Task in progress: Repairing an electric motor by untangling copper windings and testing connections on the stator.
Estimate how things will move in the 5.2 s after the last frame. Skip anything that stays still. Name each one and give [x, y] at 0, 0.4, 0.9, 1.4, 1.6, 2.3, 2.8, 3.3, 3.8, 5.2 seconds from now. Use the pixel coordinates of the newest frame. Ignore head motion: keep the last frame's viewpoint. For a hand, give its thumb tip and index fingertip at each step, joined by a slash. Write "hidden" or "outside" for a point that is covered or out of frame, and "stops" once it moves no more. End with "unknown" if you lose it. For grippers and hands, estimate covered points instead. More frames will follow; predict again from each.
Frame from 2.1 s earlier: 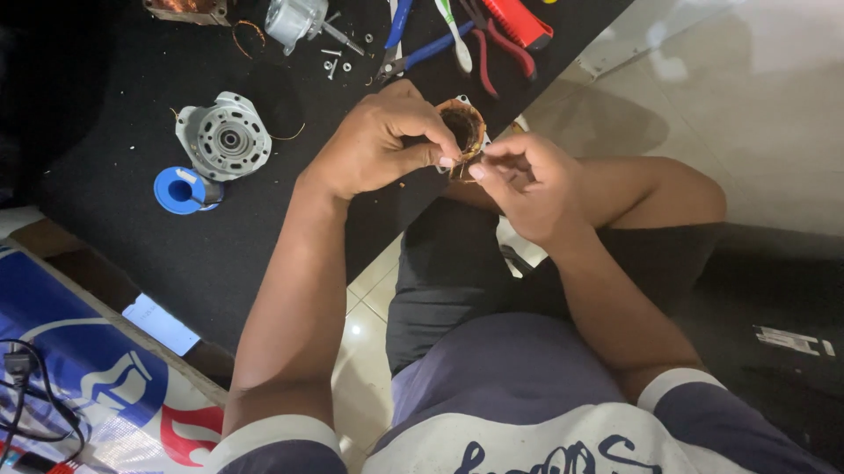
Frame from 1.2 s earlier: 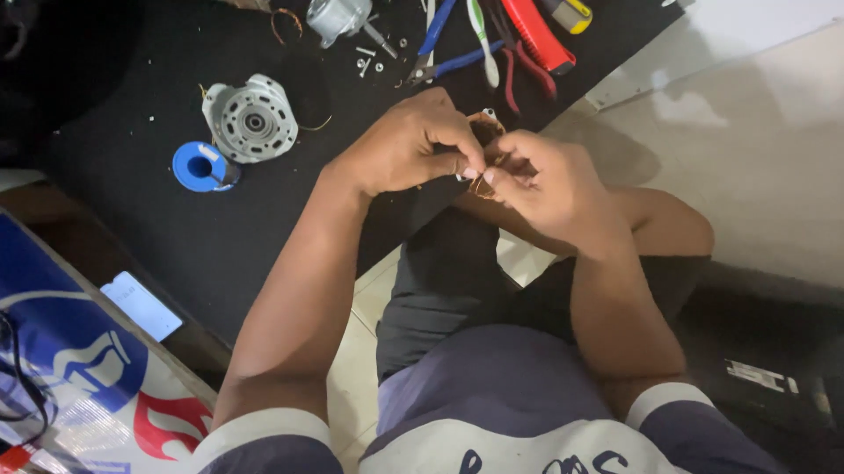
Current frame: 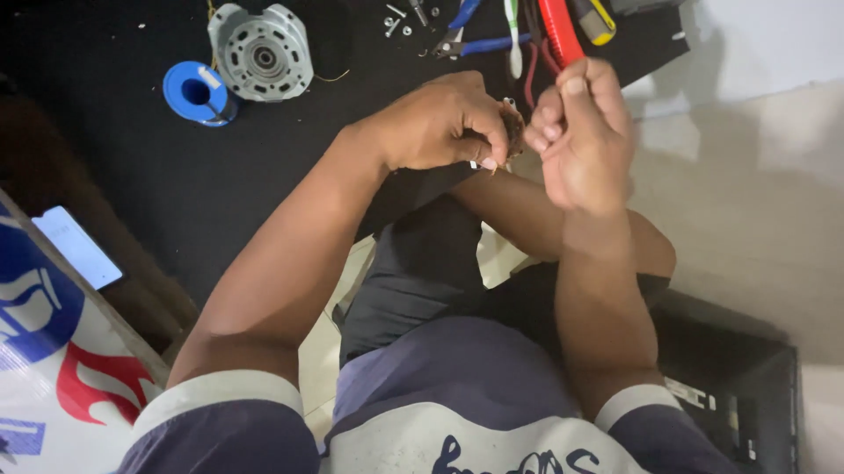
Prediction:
small stator with copper windings: [501, 132] [511, 144] [523, 146] [521, 128] [501, 102] [489, 91] [499, 100] [511, 119] [499, 117] [498, 121]
thin copper-coloured strand: [501, 169] [501, 177] [584, 153] [577, 159] [542, 162] [540, 163] [542, 161] [545, 155] [535, 154] [518, 142]
left hand: [492, 159]/[499, 164] [495, 165]/[498, 171] [507, 149]/[518, 129] [507, 161]/[525, 139] [500, 136]/[507, 108] [502, 120]/[508, 115] [515, 125]/[507, 123] [512, 131]/[510, 122] [491, 125]/[497, 117] [486, 118]/[494, 113]
right hand: [570, 85]/[569, 79] [514, 64]/[505, 58] [761, 88]/[756, 82] [736, 127]/[735, 113] [649, 173]/[645, 163] [646, 179]/[646, 169] [641, 168]/[635, 149] [639, 169]/[642, 145] [619, 164]/[637, 130] [536, 154]/[542, 141]

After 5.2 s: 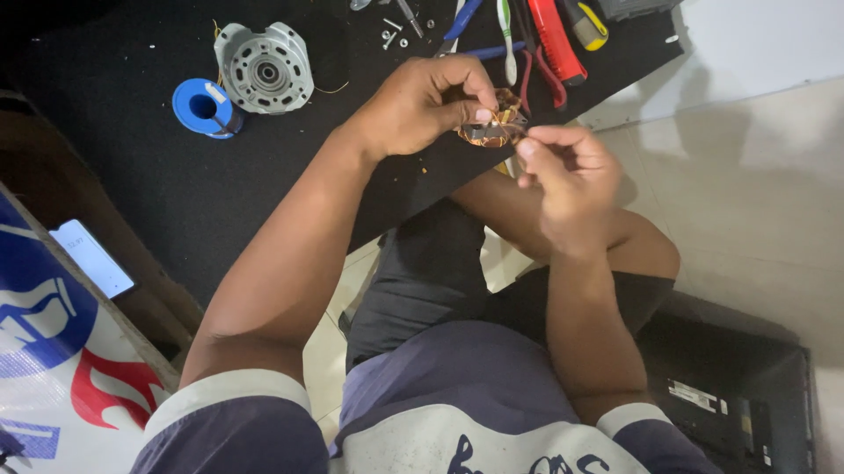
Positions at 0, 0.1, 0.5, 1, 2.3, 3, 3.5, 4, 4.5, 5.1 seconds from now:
small stator with copper windings: [492, 118] [493, 118] [492, 121] [489, 121] [489, 128] [493, 132] stops
thin copper-coloured strand: [512, 138] [542, 116] [503, 150] [504, 147] [504, 139] [495, 159] [485, 166] [496, 167] [488, 171] [488, 180]
left hand: [481, 117]/[488, 111] [482, 116]/[487, 111] [482, 120]/[487, 116] [482, 120]/[485, 116] [481, 139]/[491, 132] [475, 161]/[485, 155] [468, 168]/[483, 163] stops
right hand: [529, 150]/[534, 137] [560, 141]/[569, 128] [537, 142]/[545, 129] [518, 150]/[527, 147] [509, 154]/[517, 145] [487, 170]/[516, 152] [482, 172]/[509, 152] [492, 178]/[500, 163] [489, 177]/[489, 167] [495, 166]/[487, 158]

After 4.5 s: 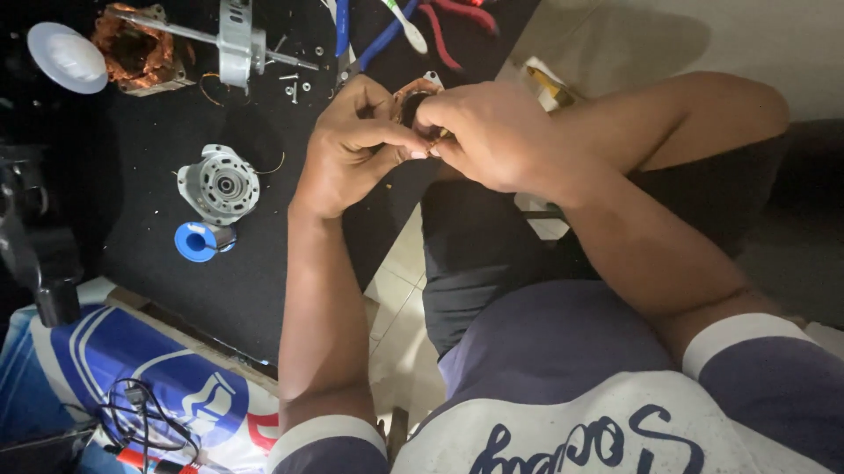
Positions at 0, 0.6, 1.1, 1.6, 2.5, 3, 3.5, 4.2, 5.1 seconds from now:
small stator with copper windings: [418, 108] [415, 111] [419, 110] [427, 108] [400, 87] [382, 97] [399, 96] [403, 90] [413, 98]
thin copper-coloured strand: [435, 144] [439, 153] [435, 121] [456, 116] [424, 122] [436, 111] [436, 119] [438, 117] [442, 102]
left hand: [421, 148]/[426, 140] [421, 151]/[424, 142] [421, 147]/[420, 142] [436, 146]/[436, 144] [417, 114]/[418, 105] [389, 108]/[385, 111] [397, 107]/[388, 102] [401, 105]/[395, 102] [404, 112]/[393, 112]
right hand: [441, 147]/[433, 139] [435, 136]/[422, 133] [452, 81]/[468, 50] [470, 46]/[476, 20] [476, 119]/[492, 86] [520, 53]/[546, 21] [481, 68]/[493, 39] [482, 75]/[482, 32] [473, 100]/[464, 77]

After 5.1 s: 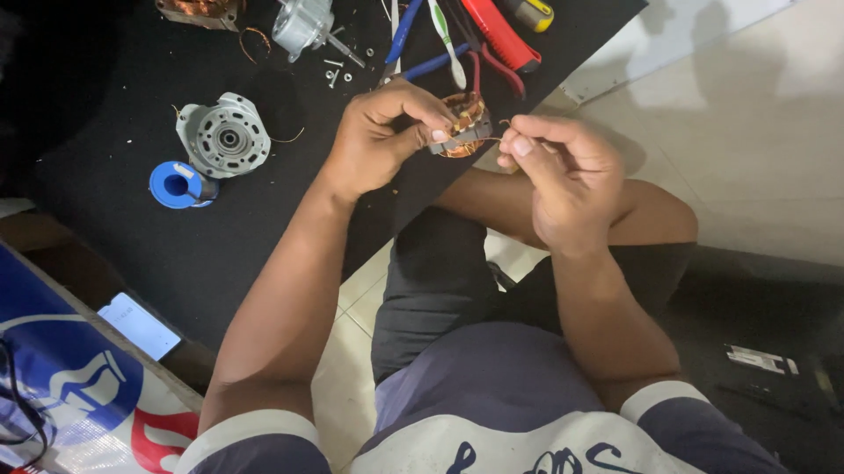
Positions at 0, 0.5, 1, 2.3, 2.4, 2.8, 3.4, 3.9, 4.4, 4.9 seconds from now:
thin copper-coloured strand: [489, 138] [493, 132] [497, 136] [475, 167] [475, 166] [473, 170] [472, 172] [484, 145] [484, 140] [484, 153]
left hand: [446, 135]/[440, 130] [445, 140]/[439, 137] [444, 146]/[449, 146] [452, 172]/[460, 168] [453, 172]/[462, 167] [454, 167]/[462, 158] [449, 167]/[459, 156] [455, 165]/[458, 159] [456, 164]/[458, 145] [462, 176]/[464, 134]
right hand: [520, 146]/[522, 126] [509, 141]/[517, 128] [511, 151]/[517, 149] [489, 165]/[493, 155] [489, 166]/[492, 155] [486, 165]/[490, 156] [488, 164]/[492, 150] [520, 122]/[517, 115] [557, 109]/[556, 106] [556, 119]/[554, 118]

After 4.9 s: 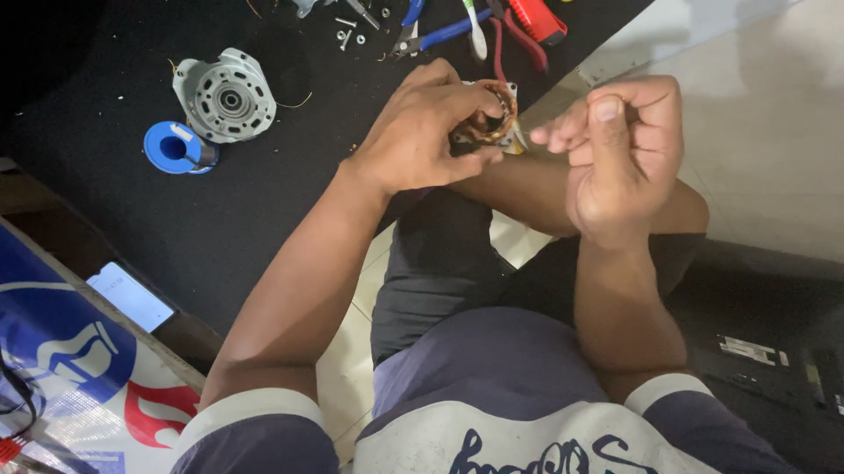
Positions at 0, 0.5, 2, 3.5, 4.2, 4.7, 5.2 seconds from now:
small stator with copper windings: [488, 116] [478, 102] [479, 106] [474, 104] hidden hidden [469, 133]
thin copper-coloured strand: [522, 136] [510, 141] [490, 167] [474, 157] hidden hidden [476, 155]
left hand: [487, 159]/[495, 113] [498, 133]/[496, 109] [469, 147]/[476, 143] [464, 133]/[459, 123] unknown
right hand: [607, 102]/[603, 101] [568, 144]/[574, 139] [506, 152]/[507, 141] [492, 160]/[492, 145] unknown

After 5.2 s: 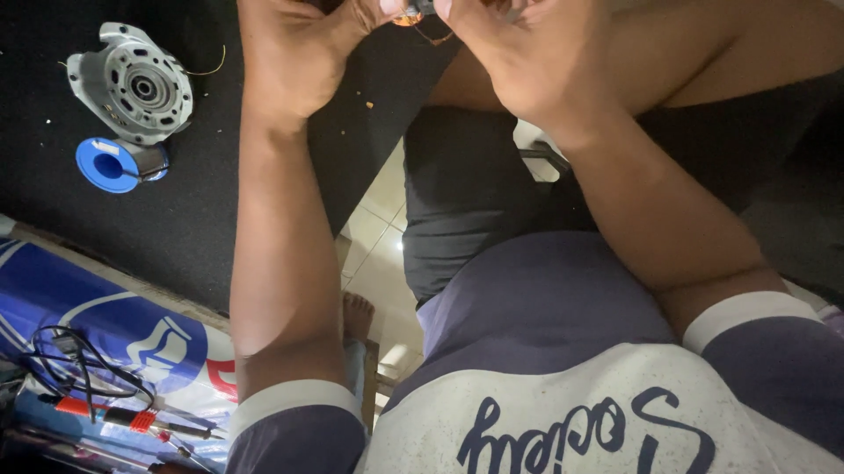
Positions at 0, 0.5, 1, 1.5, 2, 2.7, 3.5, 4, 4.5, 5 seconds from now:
small stator with copper windings: [413, 9] outside outside outside outside outside outside outside outside outside
thin copper-coloured strand: [435, 38] [445, 59] [452, 64] [454, 65] [461, 55] outside outside outside outside outside
left hand: outside [435, 23]/[424, 20] [442, 27]/[429, 21] [441, 32]/[430, 28] [442, 25]/[432, 16] [398, 1]/[378, 6] outside outside outside outside
right hand: outside/[453, 8] [460, 14]/[461, 11] [457, 13]/[464, 11] [463, 15]/[467, 6] [462, 9]/[475, 3] outside outside outside unknown

